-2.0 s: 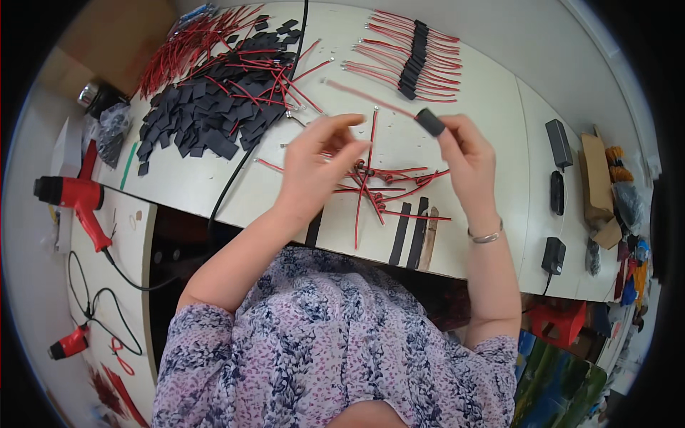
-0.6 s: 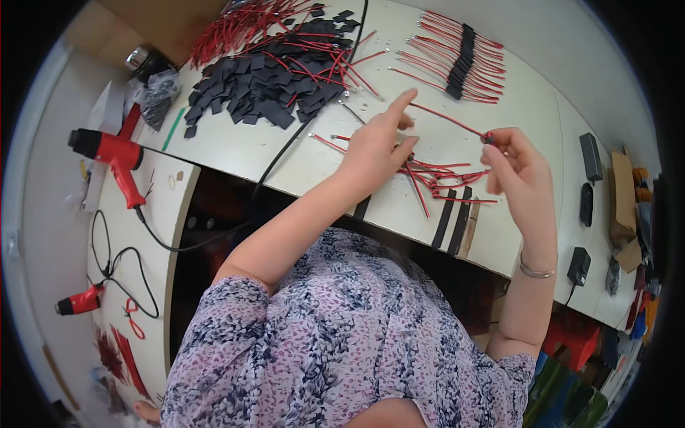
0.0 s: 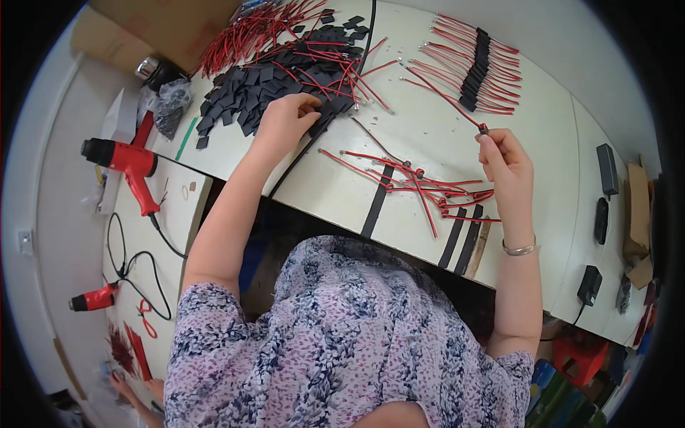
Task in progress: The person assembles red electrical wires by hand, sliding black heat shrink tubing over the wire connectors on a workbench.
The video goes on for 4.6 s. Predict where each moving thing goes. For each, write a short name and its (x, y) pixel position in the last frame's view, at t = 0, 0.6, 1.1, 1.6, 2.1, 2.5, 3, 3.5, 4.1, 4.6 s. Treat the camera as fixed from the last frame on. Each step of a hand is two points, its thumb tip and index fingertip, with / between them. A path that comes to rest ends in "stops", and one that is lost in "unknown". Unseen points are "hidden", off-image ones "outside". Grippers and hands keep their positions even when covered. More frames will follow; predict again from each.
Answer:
red wire with connector: (483, 128) (464, 134) (446, 138) (453, 138) (465, 149) (438, 163) (447, 142) (459, 168) (467, 108) (465, 111)
black heat shrink sleeve: hidden hidden (412, 151) (439, 154) (357, 111) (428, 157) (451, 144) (464, 167) (469, 109) (466, 111)
left hand: (321, 119)/(317, 105) (323, 102)/(326, 93) (403, 146)/(413, 139) (433, 169)/(438, 141) (358, 121)/(351, 106) (414, 165)/(426, 150) (438, 170)/(434, 147) (461, 179)/(465, 156) (420, 138)/(426, 132) (391, 114)/(401, 110)
right hand: (482, 138)/(481, 146) (464, 144)/(463, 149) (442, 157)/(445, 155) (445, 150)/(451, 158) (469, 157)/(472, 161) (444, 170)/(445, 165) (460, 153)/(454, 155) (465, 162)/(454, 159) (482, 120)/(483, 112) (457, 153)/(463, 147)

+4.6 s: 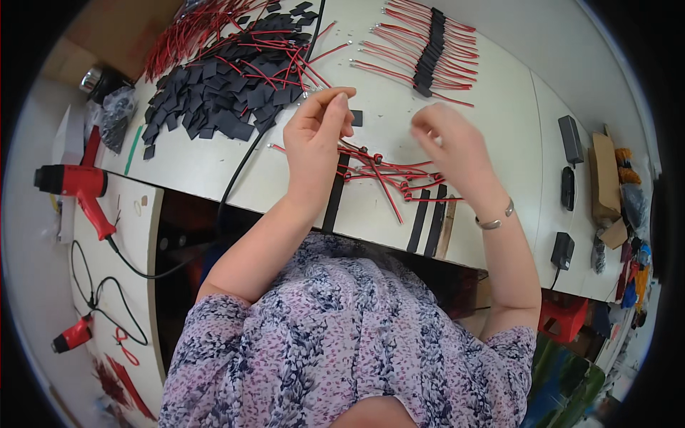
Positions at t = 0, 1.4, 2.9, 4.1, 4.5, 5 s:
red wire with connector: (378, 158) (405, 116) (400, 126) (422, 95) (418, 92) (418, 92)
black heat shrink sleeve: (356, 118) (394, 138) (404, 127) (425, 96) (419, 92) (419, 92)
red wire with connector: (365, 154) (365, 154) (365, 154) (365, 154) (365, 154) (395, 126)
left hand: (343, 99)/(354, 93) (389, 133)/(391, 124) (388, 148)/(391, 123) (366, 117)/(368, 105) (352, 106)/(360, 96) (254, 116)/(257, 106)
right hand: (416, 134)/(422, 128) (399, 133)/(407, 136) (414, 137)/(410, 140) (439, 106)/(438, 96) (411, 143)/(422, 140) (408, 139)/(412, 142)

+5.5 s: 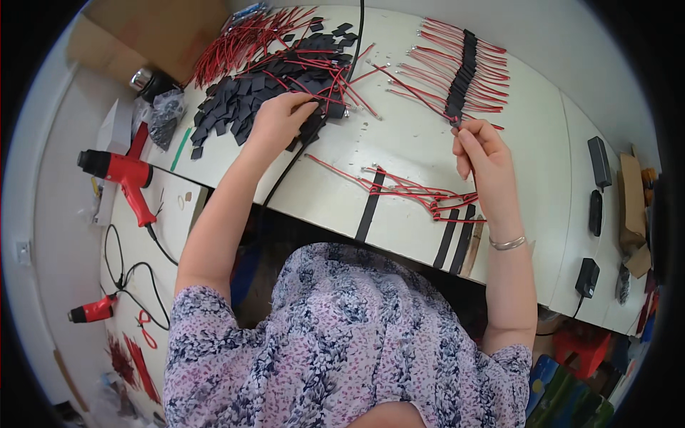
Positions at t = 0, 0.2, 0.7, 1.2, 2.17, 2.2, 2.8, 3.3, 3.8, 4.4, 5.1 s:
red wire with connector: (455, 122) (426, 140) (442, 137) (452, 145) (428, 160) (431, 163) (475, 110) (449, 122) stops
black heat shrink sleeve: hidden (405, 159) (375, 131) (352, 126) (433, 159) (435, 162) (477, 111) (450, 122) stops
red wire with connector: hidden hidden hidden hidden hidden hidden hidden hidden (508, 173) (456, 133) (442, 139)
black heat shrink sleeve: hidden hidden hidden hidden hidden hidden hidden hidden hidden (329, 109) (408, 151)
left hand: (313, 107)/(309, 102) (403, 167)/(403, 157) (380, 143)/(375, 127) (356, 136)/(350, 119) (435, 174)/(436, 154) (438, 176)/(439, 156) (403, 153)/(403, 139) (406, 150)/(411, 141) (428, 188)/(428, 146) (333, 112)/(330, 102) (413, 166)/(408, 138)
right hand: (462, 131)/(456, 135) (425, 158)/(431, 156) (447, 145)/(451, 149) (458, 154)/(460, 154) (439, 161)/(430, 163) (441, 162)/(431, 163) (489, 120)/(488, 111) (474, 157)/(478, 145) (511, 180)/(509, 173) (460, 138)/(457, 139) (441, 147)/(443, 152)

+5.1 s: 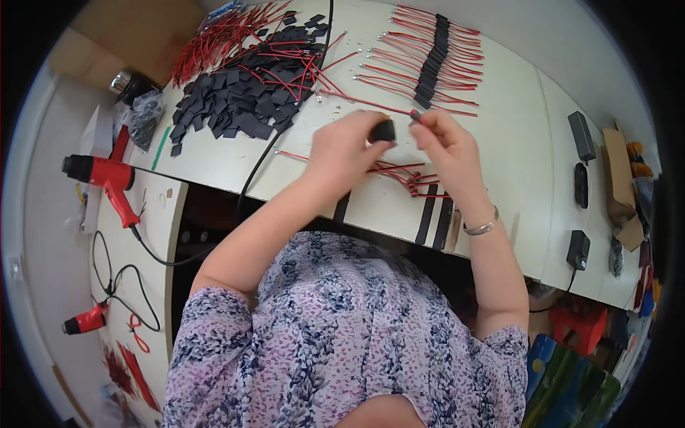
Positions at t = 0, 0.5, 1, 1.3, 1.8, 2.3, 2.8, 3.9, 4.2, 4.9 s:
red wire with connector: (415, 116) (423, 123) (407, 150) (408, 127) (417, 139) (427, 110) (418, 108) stops
black heat shrink sleeve: (382, 132) (314, 117) (398, 149) (411, 127) (423, 137) (430, 112) (419, 108) stops
red wire with connector: hidden hidden hidden hidden hidden hidden (394, 167) (493, 209) (482, 129) (443, 116)
left hand: (388, 147)/(381, 119) (325, 128)/(317, 115) (390, 155)/(397, 138) (392, 144)/(394, 117) (417, 151)/(414, 126) (389, 133)/(392, 123) (355, 113)/(362, 103) (386, 167)/(395, 147) (380, 176)/(389, 163) (276, 116)/(277, 111)
right hand: (415, 124)/(417, 129) (427, 133)/(431, 133) (408, 149)/(408, 150) (421, 136)/(417, 138) (425, 136)/(416, 135) (443, 120)/(444, 112) (403, 172)/(404, 161) (500, 207)/(491, 211) (482, 142)/(471, 125) (440, 126)/(442, 133)

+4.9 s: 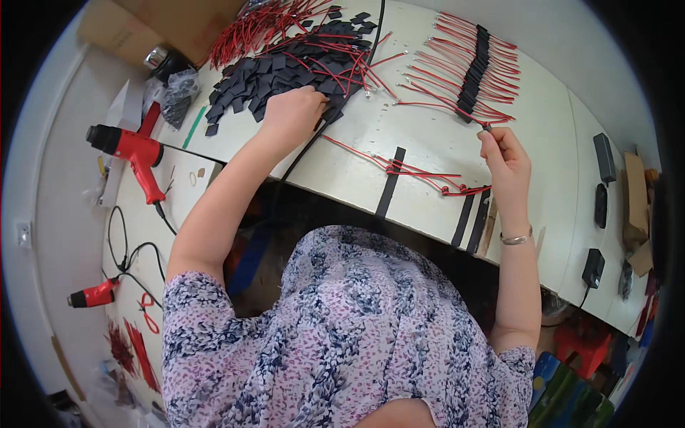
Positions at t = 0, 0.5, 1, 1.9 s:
red wire with connector: (486, 127) (447, 145) (505, 169) (463, 189)
black heat shrink sleeve: hidden (438, 172) (422, 143) (454, 187)
left hand: (321, 107)/(321, 102) (431, 161)/(432, 163) (425, 157)/(421, 137) (442, 195)/(450, 179)
right hand: (482, 136)/(483, 143) (441, 159)/(450, 160) (506, 179)/(501, 179) (461, 189)/(460, 189)

